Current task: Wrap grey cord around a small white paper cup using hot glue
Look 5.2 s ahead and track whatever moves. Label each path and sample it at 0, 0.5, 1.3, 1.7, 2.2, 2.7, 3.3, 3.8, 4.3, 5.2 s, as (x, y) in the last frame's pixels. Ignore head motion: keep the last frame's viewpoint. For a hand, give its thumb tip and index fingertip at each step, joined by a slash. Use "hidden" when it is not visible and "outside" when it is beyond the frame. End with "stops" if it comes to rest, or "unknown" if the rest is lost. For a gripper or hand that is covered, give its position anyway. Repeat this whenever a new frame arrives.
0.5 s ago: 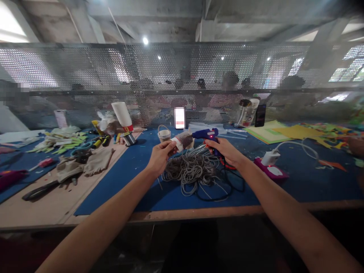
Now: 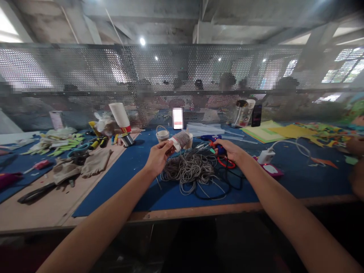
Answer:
white paper cup wrapped in grey cord: (180, 140) (180, 141) (184, 141) (185, 139) (183, 140) (187, 145) (189, 148) (190, 149) stops
left hand: (174, 142)/(173, 144) (175, 142)/(174, 144) (179, 145)/(179, 146) (181, 147)/(181, 146) (180, 146)/(181, 148) (186, 152)/(185, 152) (188, 154)/(188, 156) (189, 155)/(189, 157) (189, 156)/(190, 158) (191, 157)/(190, 161)
right hand: (212, 143)/(213, 146) (217, 142)/(221, 150) (204, 142)/(205, 145) (186, 157)/(187, 155) (193, 153)/(191, 152) (194, 151)/(192, 150) (197, 148)/(194, 147) (196, 147)/(195, 146) stops

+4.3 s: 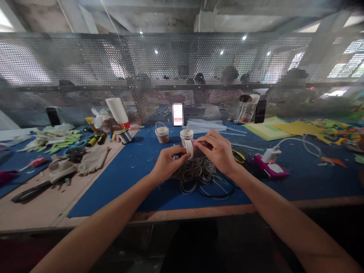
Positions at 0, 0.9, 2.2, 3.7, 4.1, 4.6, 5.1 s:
white paper cup wrapped in grey cord: (192, 148) (193, 149) (193, 144) (179, 136) stops
blue hot glue gun: (217, 145) (217, 145) (217, 145) (217, 145) (217, 145) (216, 144) (215, 120)
left hand: (189, 155)/(190, 157) (191, 156)/(191, 159) (186, 150)/(187, 153) (172, 139)/(172, 140) (172, 139)/(170, 139) (173, 139)/(172, 139) (174, 140)/(173, 140)
right hand: (199, 143)/(197, 143) (198, 143)/(197, 142) (206, 133)/(204, 127) (202, 142)/(199, 144) (218, 135)/(218, 136) (218, 145)/(225, 151) (221, 126)/(223, 129)

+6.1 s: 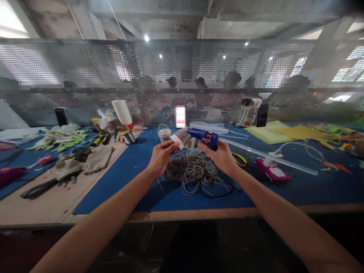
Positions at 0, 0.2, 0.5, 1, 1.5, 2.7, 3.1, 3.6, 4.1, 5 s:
blue hot glue gun: (204, 136) (200, 141) (199, 142) (198, 143) (199, 143) (199, 144) (199, 144) (199, 144) (199, 143) (204, 138)
left hand: (181, 144)/(179, 144) (180, 144)/(180, 143) (179, 143)/(178, 143) (179, 143)/(178, 143) (178, 142)/(178, 142) (177, 141)/(176, 142) (175, 140)/(175, 140) (174, 140)/(174, 140) (176, 141)/(176, 141) (181, 145)/(181, 144)

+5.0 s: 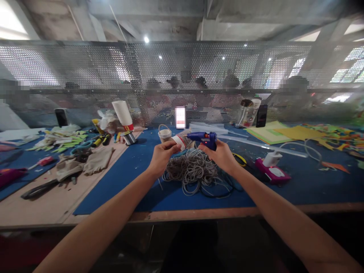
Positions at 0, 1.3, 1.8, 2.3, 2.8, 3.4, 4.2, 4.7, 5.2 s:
white paper cup wrapped in grey cord: (181, 140) (181, 139) (183, 140) (186, 140) (187, 141) (187, 142) (185, 142) (189, 145) (190, 146)
blue hot glue gun: (204, 138) (213, 140) (216, 144) hidden hidden hidden hidden hidden hidden
right hand: (200, 146)/(203, 147) (213, 143)/(220, 149) (217, 146)/(222, 152) (207, 142)/(207, 138) (200, 149)/(199, 148) (194, 139)/(192, 139) (193, 147)/(192, 146) (187, 138)/(187, 138) (189, 136)/(189, 136)

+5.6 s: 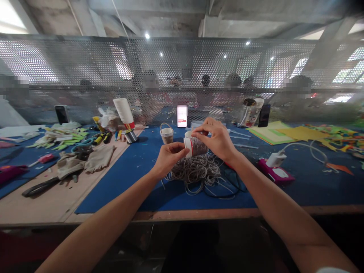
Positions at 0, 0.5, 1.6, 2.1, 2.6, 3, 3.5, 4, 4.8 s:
white paper cup wrapped in grey cord: (195, 146) (196, 147) (198, 149) (198, 150) (197, 148) (192, 144) (191, 146) (194, 148) (187, 141)
left hand: (191, 150)/(191, 149) (192, 151)/(192, 151) (193, 153)/(192, 154) (192, 154)/(192, 155) (191, 151)/(191, 152) (185, 145)/(186, 145) (182, 141)/(185, 143) (187, 148)/(186, 151) (181, 143)/(182, 146)
right hand: (193, 134)/(193, 135) (194, 134)/(195, 135) (194, 136)/(194, 137) (194, 138)/(195, 139) (198, 131)/(196, 132) (198, 139)/(199, 143) (197, 146)/(196, 138) (204, 142)/(196, 140) (203, 142)/(199, 143)

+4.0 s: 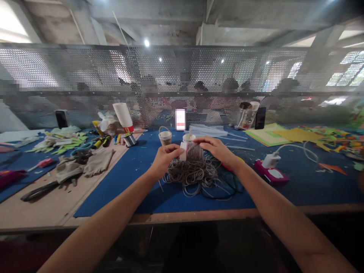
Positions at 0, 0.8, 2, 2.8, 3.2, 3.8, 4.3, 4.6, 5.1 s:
white paper cup wrapped in grey cord: (191, 151) (184, 144) (185, 143) (183, 141) (179, 139) stops
blue hot glue gun: hidden hidden (216, 147) (211, 123) (203, 132) (195, 141) stops
left hand: (184, 151)/(184, 153) (179, 146)/(180, 149) (180, 145)/(180, 146) (180, 145)/(180, 145) (178, 144)/(177, 142) (176, 143)/(175, 142) stops
right hand: (200, 145)/(193, 142) (199, 144)/(196, 146) (220, 146)/(228, 152) (212, 131)/(214, 132) (199, 141)/(199, 141) (192, 149)/(194, 144) stops

